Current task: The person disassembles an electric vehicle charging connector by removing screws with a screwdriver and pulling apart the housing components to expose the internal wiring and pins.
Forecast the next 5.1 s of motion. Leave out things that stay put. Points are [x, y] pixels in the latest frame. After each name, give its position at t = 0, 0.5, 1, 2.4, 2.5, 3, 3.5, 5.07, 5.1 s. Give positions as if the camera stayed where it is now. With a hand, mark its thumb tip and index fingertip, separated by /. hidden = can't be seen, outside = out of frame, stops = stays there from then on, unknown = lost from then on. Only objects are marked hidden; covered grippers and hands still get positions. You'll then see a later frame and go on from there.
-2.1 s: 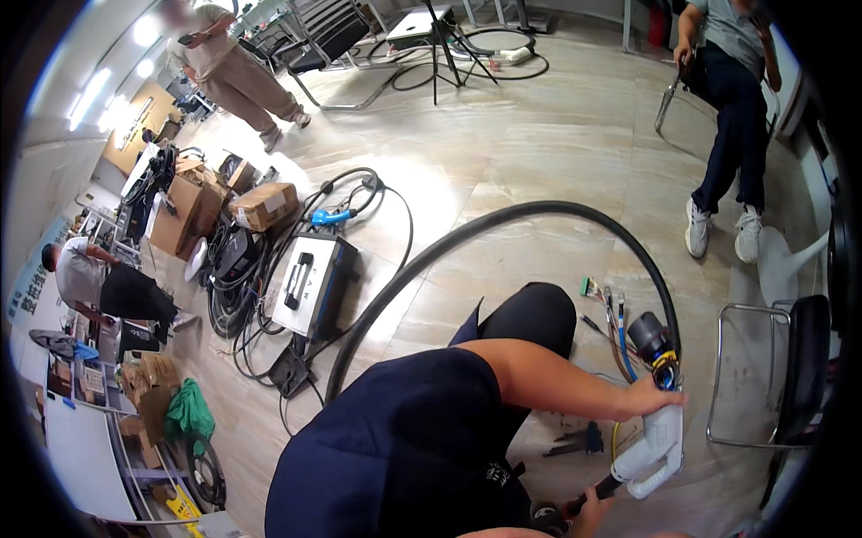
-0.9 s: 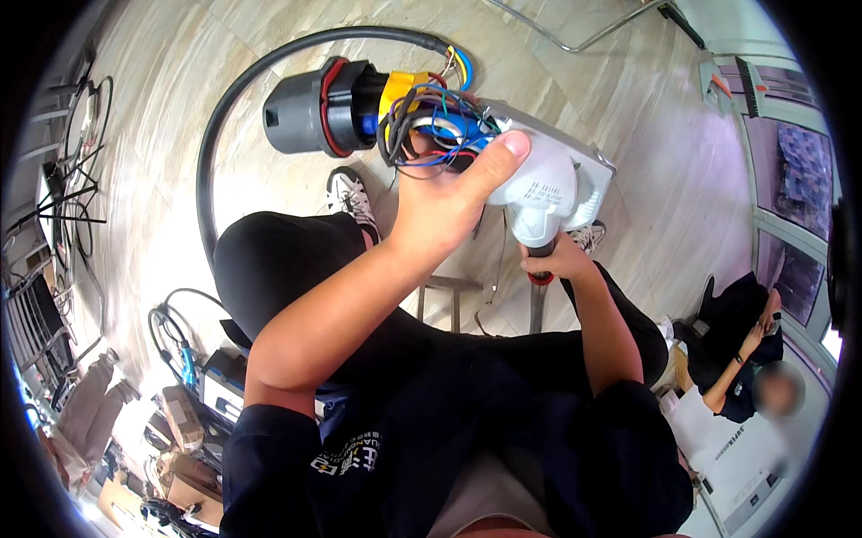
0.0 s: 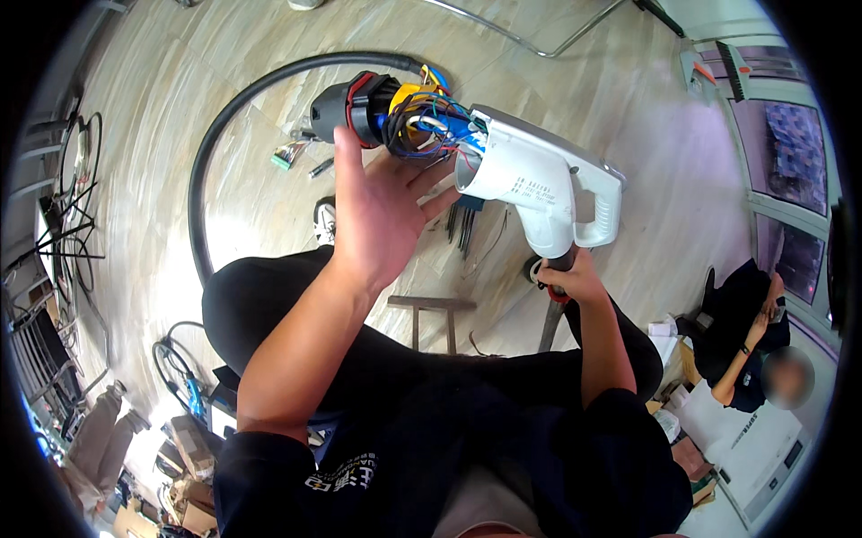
white EV charging connector with black plug head and cable: [498, 155] [508, 174] [529, 177] [423, 152] [422, 144] [449, 136] [440, 125] [446, 79] [448, 74]
left hand: [339, 126]/[431, 129] [406, 146]/[447, 135] [407, 156]/[457, 152] [500, 213]/[489, 168] [490, 210]/[476, 162] [524, 232]/[531, 155] [486, 246]/[505, 209] [505, 104]/[496, 111] [501, 99]/[493, 106]
right hand: [538, 273]/[546, 262] [539, 279]/[545, 264] [539, 279]/[542, 265] [506, 271]/[502, 246] [505, 265]/[502, 243] [521, 268]/[516, 249] [510, 252]/[512, 229] [502, 254]/[487, 239] [510, 254]/[491, 239]

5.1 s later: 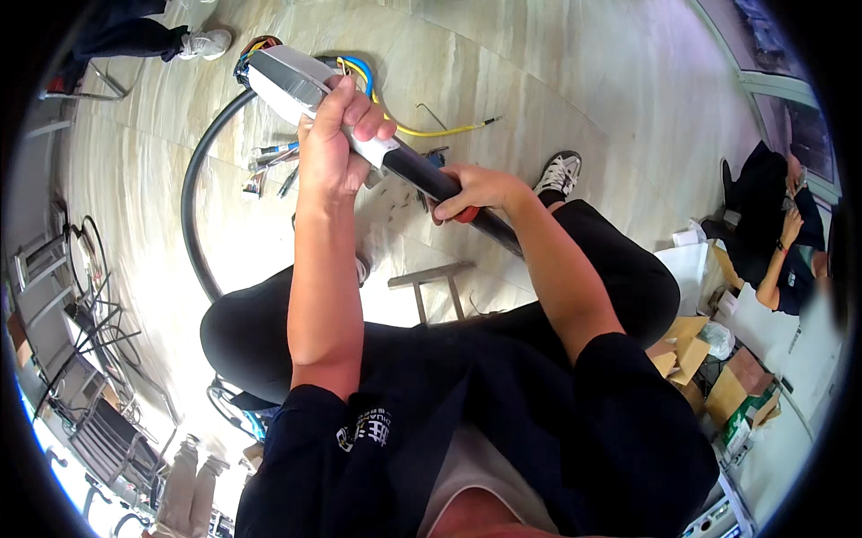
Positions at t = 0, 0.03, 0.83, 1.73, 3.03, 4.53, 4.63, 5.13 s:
white EV charging connector with black plug head and cable: [294, 83] [292, 78] [324, 72] [343, 89] [347, 99] [353, 138] [343, 147] [348, 141]
left hand: [338, 79]/[336, 90] [334, 77]/[332, 86] [391, 90]/[382, 92] [402, 105]/[395, 108] [421, 160]/[404, 158] [426, 202]/[413, 200] [415, 210]/[402, 209] [443, 170]/[444, 173]
right hand: [438, 211]/[430, 199] [445, 208]/[433, 198] [416, 258]/[418, 244] [430, 255]/[435, 245] [386, 215]/[390, 196] [405, 236]/[405, 224] [403, 236]/[403, 225] [410, 223]/[404, 185]

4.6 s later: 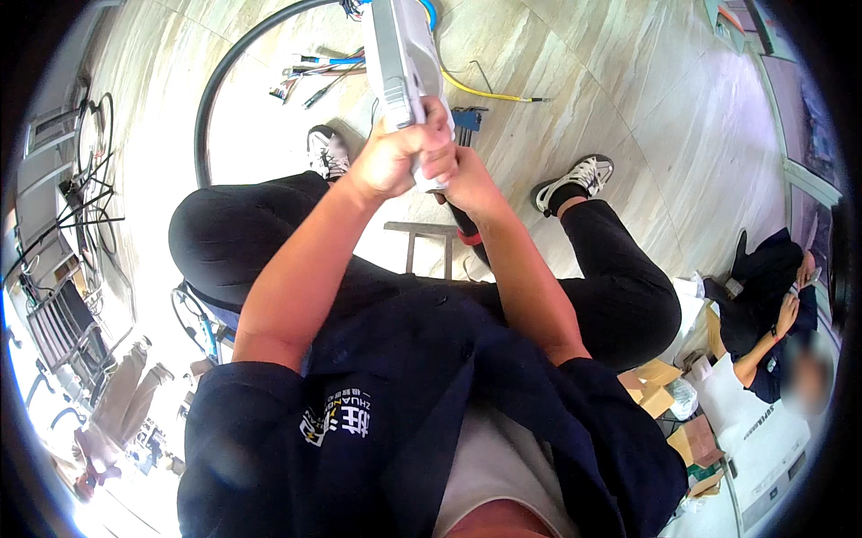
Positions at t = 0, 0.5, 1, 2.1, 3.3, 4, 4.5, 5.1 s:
white EV charging connector with black plug head and cable: [401, 54] [407, 54] [425, 54] [405, 96] [391, 79] [368, 70] [390, 65] [435, 75]
left hand: [456, 128]/[442, 124] [495, 108]/[494, 112] [500, 110]/[493, 107] [479, 122]/[477, 131] [439, 119]/[441, 114] [323, 38]/[356, 24] [321, 29]/[379, 11] [402, 58]/[406, 27]
right hand: [424, 169]/[427, 161] [435, 160]/[442, 122] [441, 162]/[449, 140] [417, 175]/[418, 155] [438, 180]/[440, 166] [443, 203]/[449, 196] [459, 204]/[448, 159] [526, 190]/[541, 160]

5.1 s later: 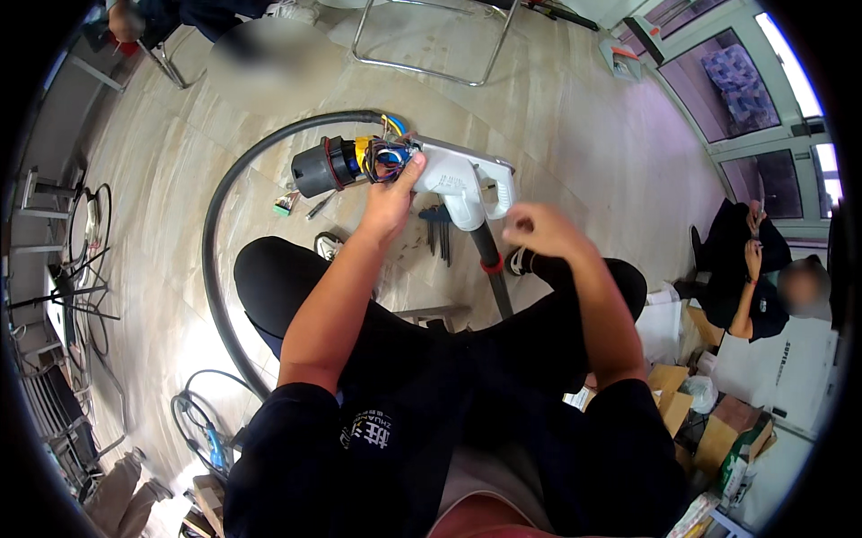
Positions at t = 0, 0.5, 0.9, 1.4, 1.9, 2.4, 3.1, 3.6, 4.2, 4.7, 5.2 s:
white EV charging connector with black plug head and cable: [438, 168] [473, 172] [491, 181] [489, 186] [493, 177] [484, 190] [477, 197] [482, 194] [480, 195] [477, 197] [475, 201]
left hand: [420, 158]/[412, 139] [468, 197]/[452, 161] [485, 218]/[469, 158] [488, 224]/[480, 167] [405, 198]/[405, 174] [450, 212]/[451, 172] [427, 228]/[433, 183] [413, 225]/[425, 197] [410, 230]/[425, 190] [432, 219]/[427, 190] [436, 225]/[432, 193]
right hand: [506, 238]/[509, 217] [476, 196]/[482, 139] [500, 206]/[493, 156] [495, 196]/[501, 148] [495, 185]/[501, 147] [489, 196]/[488, 164] [486, 196]/[483, 178] [495, 197]/[491, 177] [493, 195]/[489, 175] [491, 196]/[486, 177] [485, 198]/[483, 175]

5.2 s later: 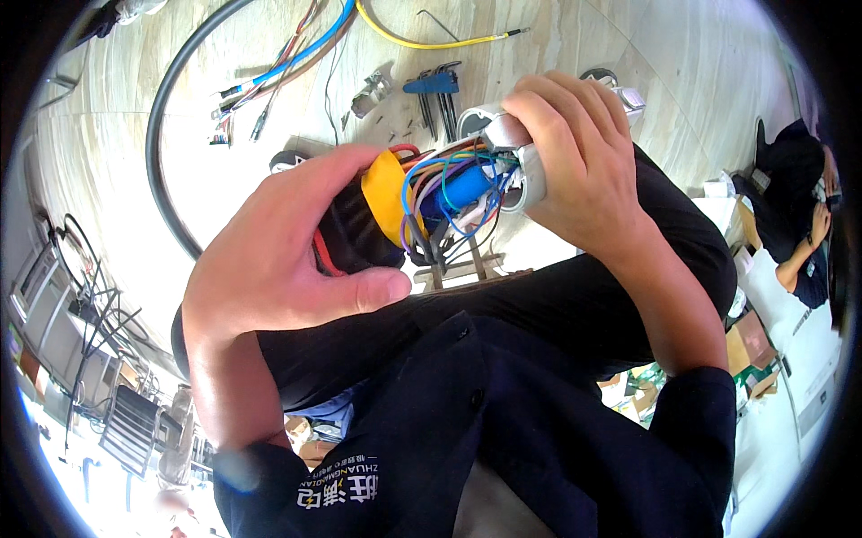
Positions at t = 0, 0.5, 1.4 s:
left hand: [402, 295]/[386, 159] [378, 253]/[408, 171] [438, 215]/[409, 152]
right hand: [513, 134]/[509, 101] [515, 142]/[501, 98] [504, 144]/[484, 91]

